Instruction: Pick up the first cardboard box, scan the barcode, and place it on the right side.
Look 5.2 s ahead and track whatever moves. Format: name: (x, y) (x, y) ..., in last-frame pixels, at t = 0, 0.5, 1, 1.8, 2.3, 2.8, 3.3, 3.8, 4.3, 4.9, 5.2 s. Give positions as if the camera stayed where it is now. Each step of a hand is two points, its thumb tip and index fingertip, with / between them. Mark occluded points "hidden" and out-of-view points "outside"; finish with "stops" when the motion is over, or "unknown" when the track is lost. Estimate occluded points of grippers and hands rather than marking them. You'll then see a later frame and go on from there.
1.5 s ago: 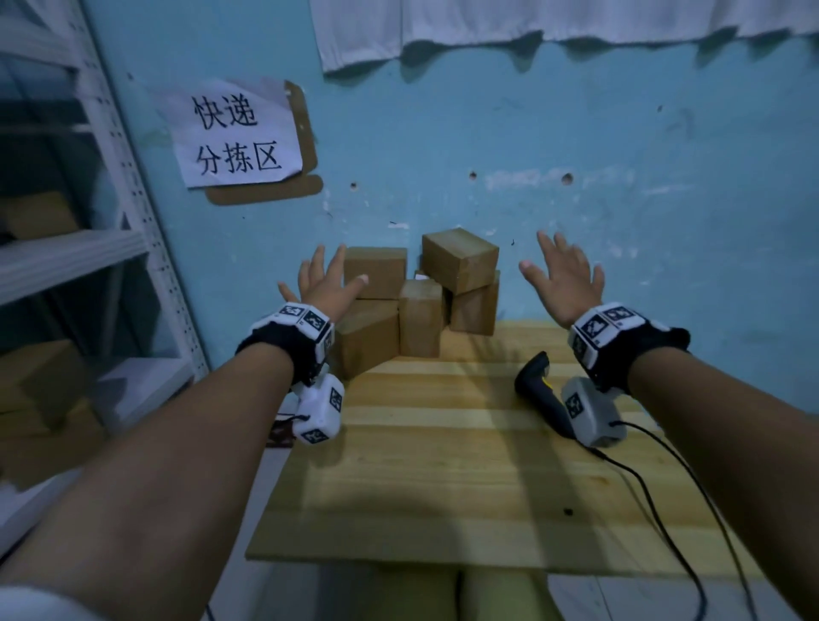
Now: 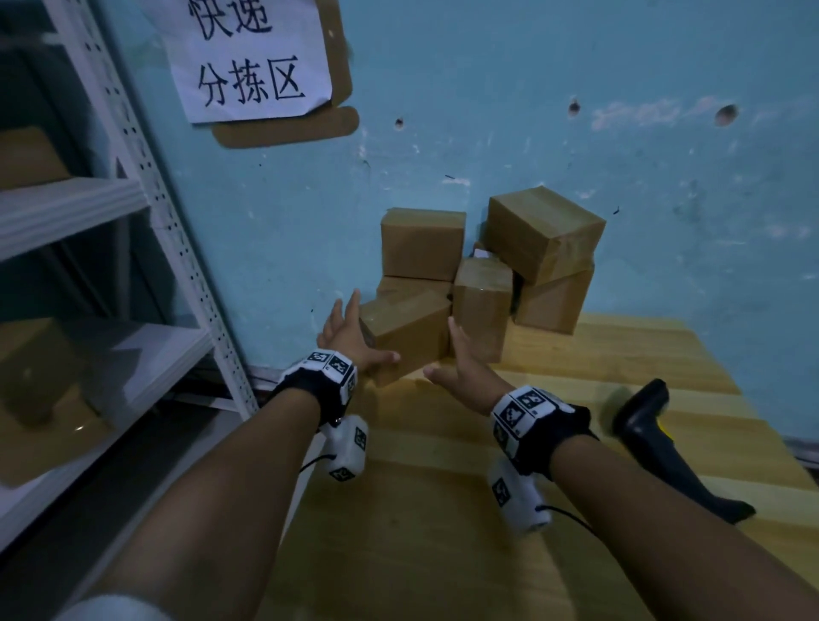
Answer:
cardboard box with yellow-marked shipping label: (406, 333) (389, 335) (388, 336) (455, 377) (454, 379) (459, 363) (467, 372) (465, 381) (465, 385) (496, 399) (504, 402)
left hand: (396, 357)/(351, 292) (381, 348)/(335, 316) (373, 379)/(324, 341) (442, 451)/(401, 384) (431, 406)/(431, 399) (491, 418)/(392, 352) (445, 390)/(444, 370) (446, 394)/(433, 363) (483, 399)/(398, 348) (493, 432)/(466, 372) (503, 433)/(466, 376)
right hand: (421, 371)/(451, 320) (413, 377)/(441, 328) (411, 376)/(450, 332) (466, 414)/(512, 357) (478, 406)/(500, 353) (460, 451)/(533, 352) (488, 395)/(503, 371) (470, 427)/(512, 369) (466, 424)/(525, 358) (505, 440)/(564, 376) (515, 447)/(570, 385)

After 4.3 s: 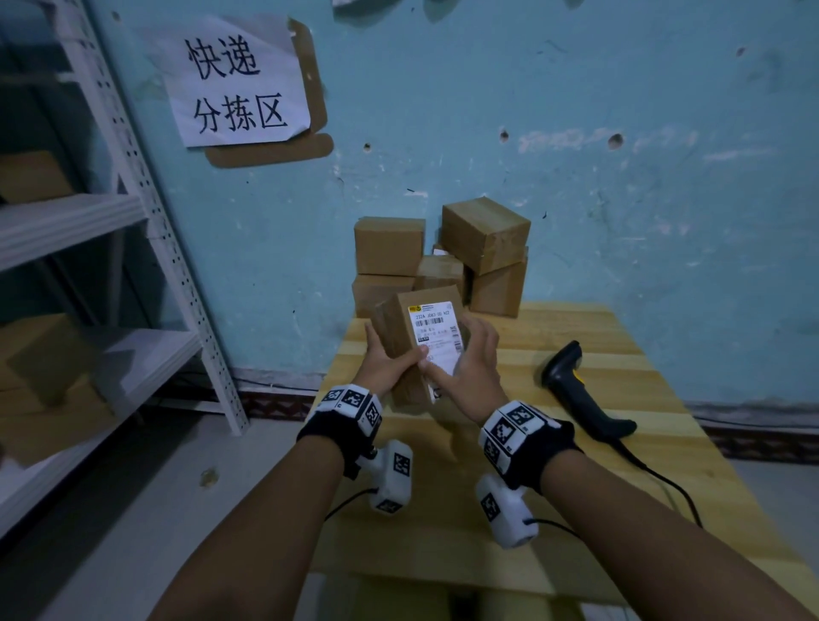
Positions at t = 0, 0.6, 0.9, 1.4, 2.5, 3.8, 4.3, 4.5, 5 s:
cardboard box with yellow-marked shipping label: (422, 346) (449, 358) (456, 361) (458, 356) (460, 356) (454, 355) stops
black barcode scanner: (580, 393) (580, 393) (580, 393) (580, 393) (569, 389) (504, 376) (484, 385) (484, 385) (488, 380)
left hand: (433, 347)/(369, 320) (443, 375)/(423, 335) (451, 378)/(424, 341) (453, 372)/(436, 340) (452, 374)/(432, 341) (454, 375)/(416, 336) (458, 372)/(424, 330) (458, 373)/(421, 330) (445, 368)/(413, 330)
right hand: (419, 362)/(463, 317) (451, 379)/(495, 333) (459, 386)/(500, 340) (464, 384)/(499, 342) (563, 406)/(580, 393) (488, 388)/(492, 378) (462, 389)/(467, 386) (462, 389)/(467, 388) (467, 387)/(469, 381)

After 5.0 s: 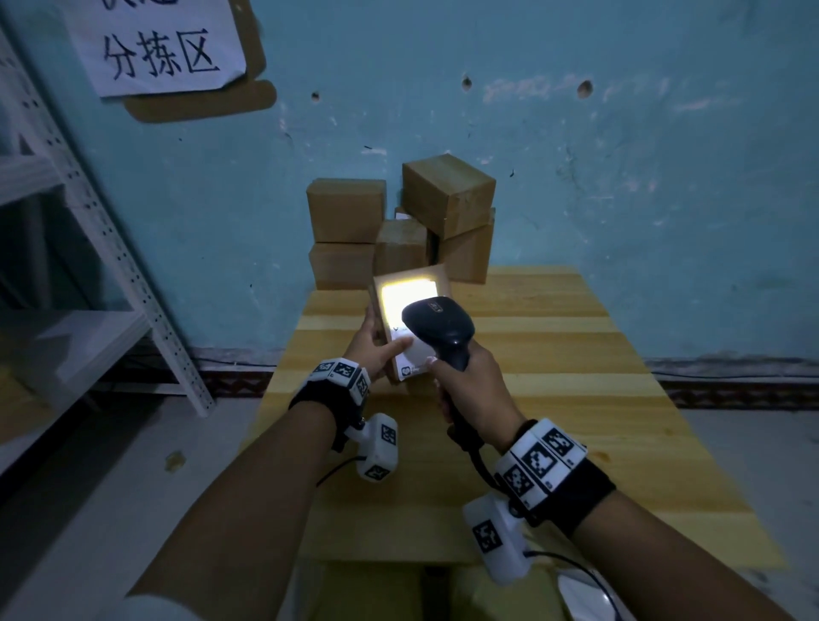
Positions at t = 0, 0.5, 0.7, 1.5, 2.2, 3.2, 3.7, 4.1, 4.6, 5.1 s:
cardboard box with yellow-marked shipping label: (412, 320) (410, 319) (411, 319) (411, 319) (412, 321) (474, 330) (480, 332) (480, 331) (495, 322) (557, 313)
black barcode scanner: (449, 352) (448, 357) (449, 360) (449, 361) (487, 337) (536, 333) (536, 333) (535, 332) (544, 327) (614, 321)
left hand: (407, 341)/(372, 301) (407, 342)/(381, 303) (408, 341)/(377, 302) (408, 341)/(374, 302) (405, 340)/(382, 303) (466, 330)/(457, 334) (469, 329)/(464, 346) (469, 325)/(465, 343) (484, 326)/(462, 320) (548, 325)/(525, 310)
right hand: (426, 361)/(429, 354) (424, 364)/(432, 366) (427, 367)/(434, 369) (428, 370)/(436, 380) (461, 343)/(470, 339) (508, 332)/(514, 331) (511, 335)/(534, 326) (508, 339)/(536, 326) (523, 330)/(549, 321) (592, 318)/(619, 314)

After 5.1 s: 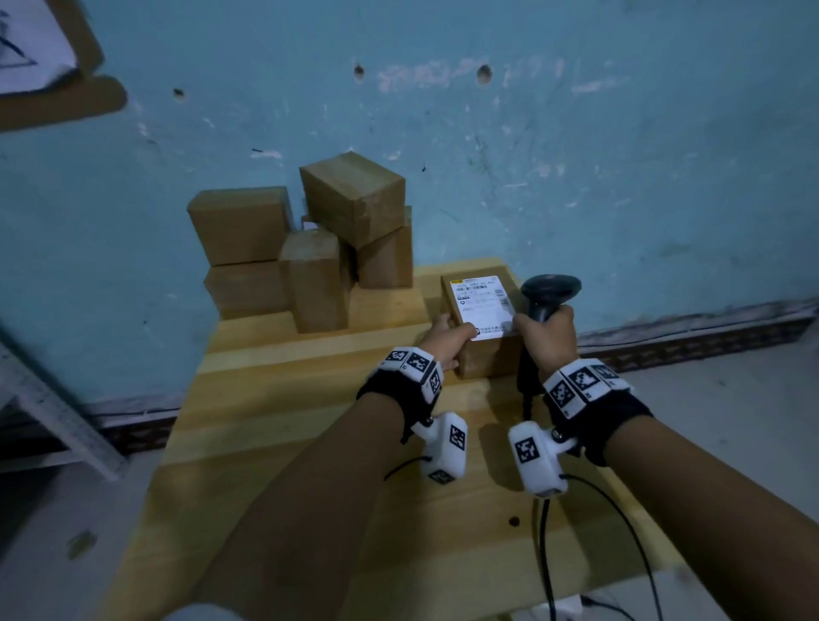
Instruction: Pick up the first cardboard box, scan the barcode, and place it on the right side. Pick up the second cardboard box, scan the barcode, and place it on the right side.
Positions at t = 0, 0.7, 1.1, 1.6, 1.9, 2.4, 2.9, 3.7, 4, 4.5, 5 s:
cardboard box with yellow-marked shipping label: (484, 318) (521, 320) (530, 320) stops
black barcode scanner: (540, 321) (576, 328) (563, 309) (475, 275) (396, 267) (353, 280) (346, 281) (346, 290) (345, 290) (326, 284) (378, 282)
cardboard box with blue-marked shipping label: (316, 279) (316, 279) (316, 279) (316, 279) (316, 279) (316, 279) (302, 279) (299, 283) (300, 283) (279, 297) (267, 316)
left hand: (476, 331)/(453, 316) (517, 342)/(488, 319) (492, 337)/(468, 316) (377, 296)/(376, 285) (297, 278)/(289, 267) (280, 275)/(257, 266) (292, 266)/(277, 262) (318, 284)/(267, 270) (324, 295)/(263, 275) (309, 301)/(214, 268) (259, 301)/(177, 278)
right hand: (519, 319)/(544, 310) (556, 323)/(579, 316) (539, 307)/(566, 304) (443, 283)/(468, 275) (369, 273)/(393, 257) (331, 289)/(346, 270) (322, 293)/(336, 270) (323, 303)/(340, 273) (324, 302)/(339, 267) (298, 303)/(313, 266) (345, 292)/(360, 267)

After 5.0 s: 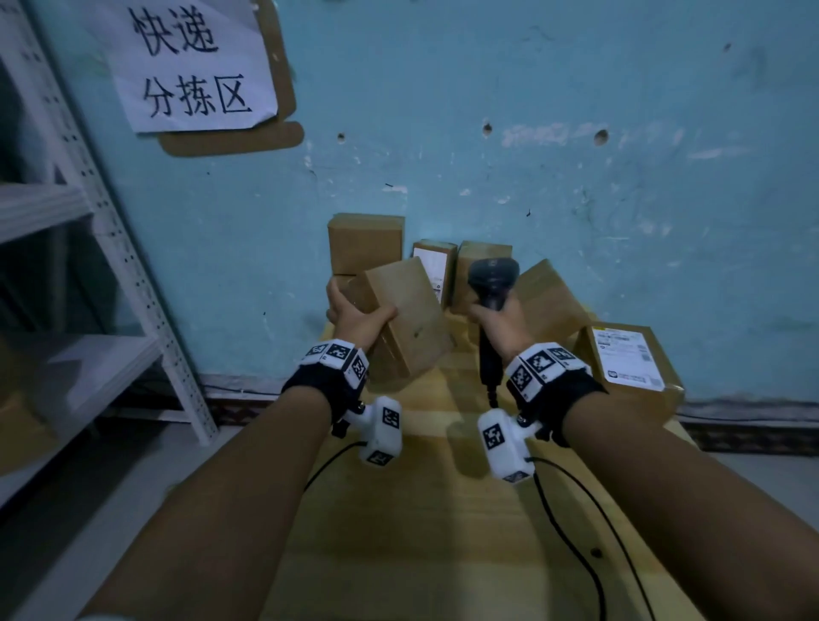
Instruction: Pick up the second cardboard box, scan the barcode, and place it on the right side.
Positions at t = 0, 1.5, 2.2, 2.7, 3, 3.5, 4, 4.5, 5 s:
black barcode scanner: (491, 307) (507, 340) (507, 341) (522, 335) (515, 334) (492, 343) (504, 347) (503, 360) (499, 365)
cardboard box with blue-marked shipping label: (399, 320) (423, 322) (429, 342) (443, 349) (442, 346) (437, 326) (446, 332) (446, 347) (443, 351)
left hand: (393, 308)/(331, 280) (401, 362)/(366, 297) (388, 309)/(394, 321) (416, 335)/(384, 312) (414, 348)/(398, 328) (425, 358)/(398, 349) (427, 354)/(408, 371) (439, 382)/(411, 371) (446, 384)/(410, 376)
right hand: (463, 311)/(476, 293) (477, 339)/(486, 336) (471, 343)/(494, 330) (496, 340)/(514, 324) (484, 339)/(500, 327) (459, 346)/(468, 326) (477, 359)/(475, 338) (476, 371)/(477, 347) (482, 379)/(479, 358)

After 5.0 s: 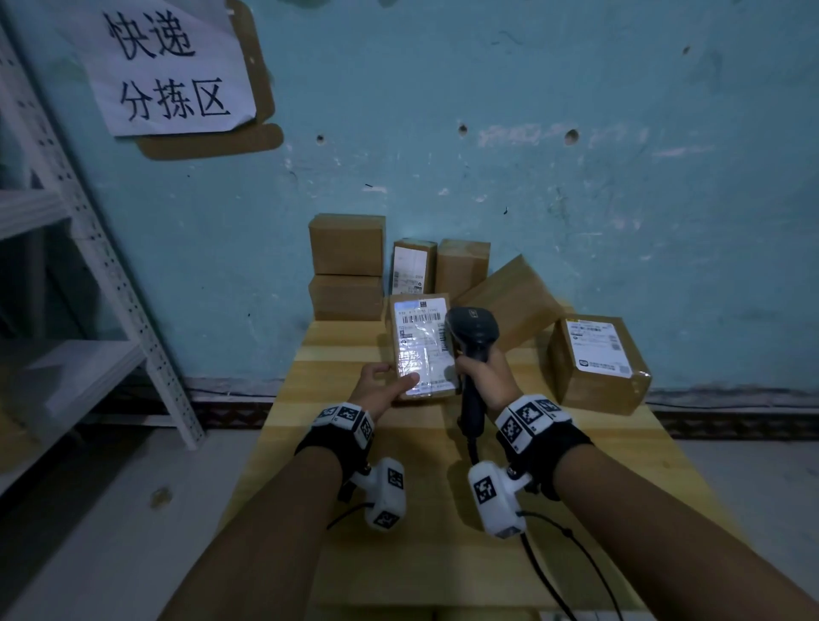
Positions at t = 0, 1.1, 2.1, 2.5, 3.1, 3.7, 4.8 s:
black barcode scanner: (473, 356) (458, 360) (450, 370) (452, 371) (450, 379) (458, 377) (460, 375)
right hand: (457, 370)/(455, 350) (440, 364)/(445, 363) (429, 377)/(439, 386) (430, 378)/(440, 387) (427, 382)/(434, 397) (433, 383)/(444, 402) (437, 383)/(446, 400)

